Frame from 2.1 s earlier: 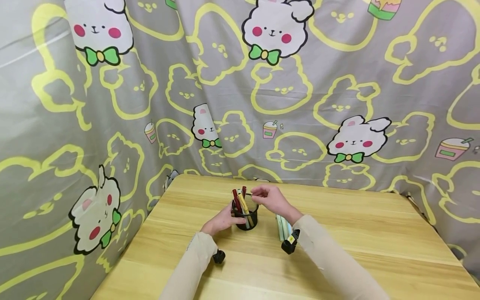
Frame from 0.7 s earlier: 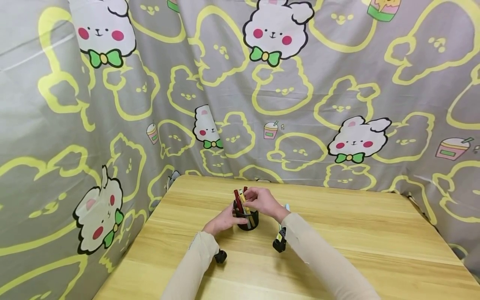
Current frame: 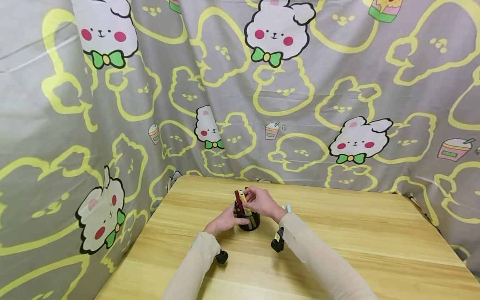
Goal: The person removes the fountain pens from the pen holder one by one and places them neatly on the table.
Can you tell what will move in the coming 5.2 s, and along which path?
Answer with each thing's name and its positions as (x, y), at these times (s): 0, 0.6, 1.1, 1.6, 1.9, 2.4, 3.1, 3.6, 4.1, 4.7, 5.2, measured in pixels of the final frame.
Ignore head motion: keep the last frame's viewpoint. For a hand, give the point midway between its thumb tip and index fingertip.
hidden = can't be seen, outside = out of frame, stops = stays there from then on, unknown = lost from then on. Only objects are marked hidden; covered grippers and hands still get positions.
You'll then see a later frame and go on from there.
yellow fountain pen: (245, 203) (251, 203) (257, 196) (270, 191) (281, 194) (297, 202) (312, 213) (314, 218) (309, 219) (304, 221) (302, 222)
right hand: (243, 202) (250, 195) (259, 184) (275, 175) (285, 176) (298, 184) (312, 195) (313, 202) (308, 204) (305, 207) (302, 209)

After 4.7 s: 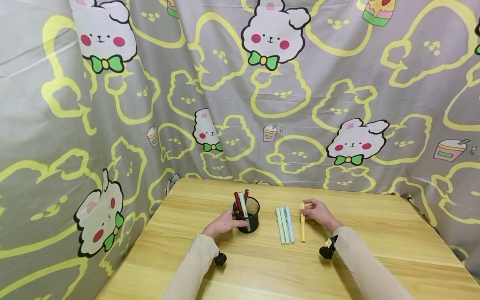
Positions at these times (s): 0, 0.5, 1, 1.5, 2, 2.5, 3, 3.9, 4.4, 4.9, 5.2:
right hand: (303, 208) (300, 211) (299, 211) (298, 210) (296, 211) (297, 211) (297, 207) (270, 199) (256, 193) (251, 193) (249, 193)

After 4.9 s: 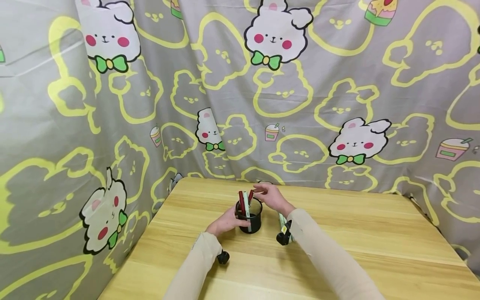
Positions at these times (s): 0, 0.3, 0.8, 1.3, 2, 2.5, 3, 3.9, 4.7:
dark red fountain pen: (251, 198) (250, 198) (251, 198) (251, 200) (255, 202) (259, 199) (264, 197) (279, 193) (300, 201)
right hand: (253, 192) (251, 192) (252, 194) (251, 195) (257, 191) (264, 184) (271, 182) (289, 177) (307, 183)

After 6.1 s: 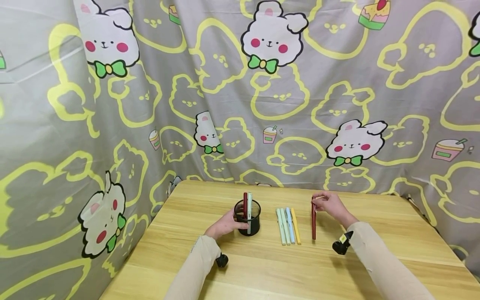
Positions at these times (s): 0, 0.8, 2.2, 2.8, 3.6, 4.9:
dark red fountain pen: (313, 218) (309, 222) (305, 224) (302, 228) stops
right hand: (314, 200) (311, 206) (304, 210) (305, 210) (296, 203) (253, 193)

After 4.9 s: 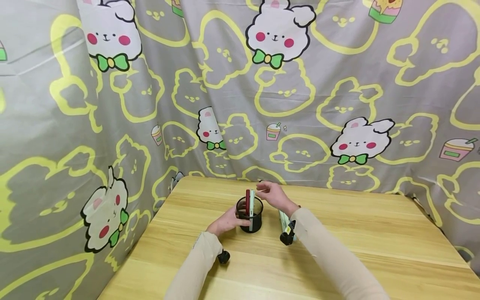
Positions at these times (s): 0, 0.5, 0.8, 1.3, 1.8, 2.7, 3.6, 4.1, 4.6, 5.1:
pale green fountain pen: (252, 205) (252, 205) (252, 205) (251, 206) (252, 206) (254, 209) (262, 197) (271, 193) (284, 193) (297, 195)
right hand: (256, 190) (254, 191) (253, 191) (252, 192) (252, 193) (254, 197) (269, 181) (280, 175) (295, 176) (307, 180)

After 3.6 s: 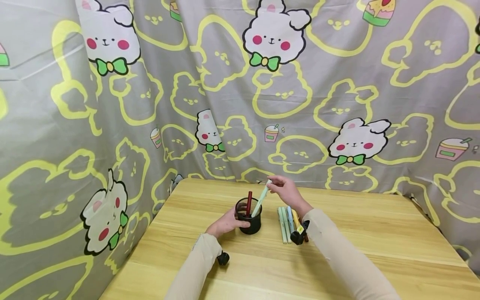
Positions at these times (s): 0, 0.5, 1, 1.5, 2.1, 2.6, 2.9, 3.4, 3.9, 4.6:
pale green fountain pen: (261, 198) (269, 193) (282, 193) (295, 196) (310, 208) (318, 216) (320, 221) (319, 224) (318, 224) (315, 224)
right hand: (267, 182) (278, 176) (292, 177) (305, 180) (316, 189) (322, 196) (322, 201) (320, 203) (319, 206) (317, 208)

